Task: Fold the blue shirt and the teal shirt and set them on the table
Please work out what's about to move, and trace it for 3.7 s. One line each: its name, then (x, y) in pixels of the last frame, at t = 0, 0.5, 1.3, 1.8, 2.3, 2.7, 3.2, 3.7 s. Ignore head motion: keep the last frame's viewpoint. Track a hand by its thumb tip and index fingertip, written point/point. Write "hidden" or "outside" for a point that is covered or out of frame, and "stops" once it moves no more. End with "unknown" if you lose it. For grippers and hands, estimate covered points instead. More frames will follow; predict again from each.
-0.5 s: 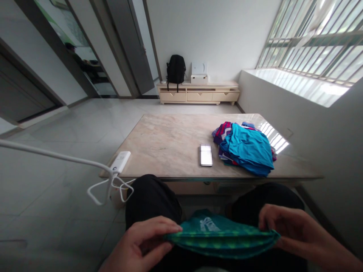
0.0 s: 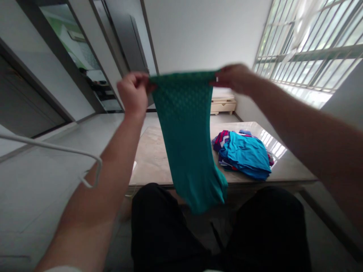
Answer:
teal shirt: (190, 140) (177, 53) (183, 180) (177, 156) (179, 157) (180, 164) (225, 202) (269, 92)
left hand: (149, 86)/(153, 85) (139, 60)/(140, 59) (167, 208)/(171, 208) (168, 135)/(168, 130) (169, 180)/(170, 179) (162, 185)/(165, 186) (186, 156)/(192, 156) (233, 89)/(238, 88)

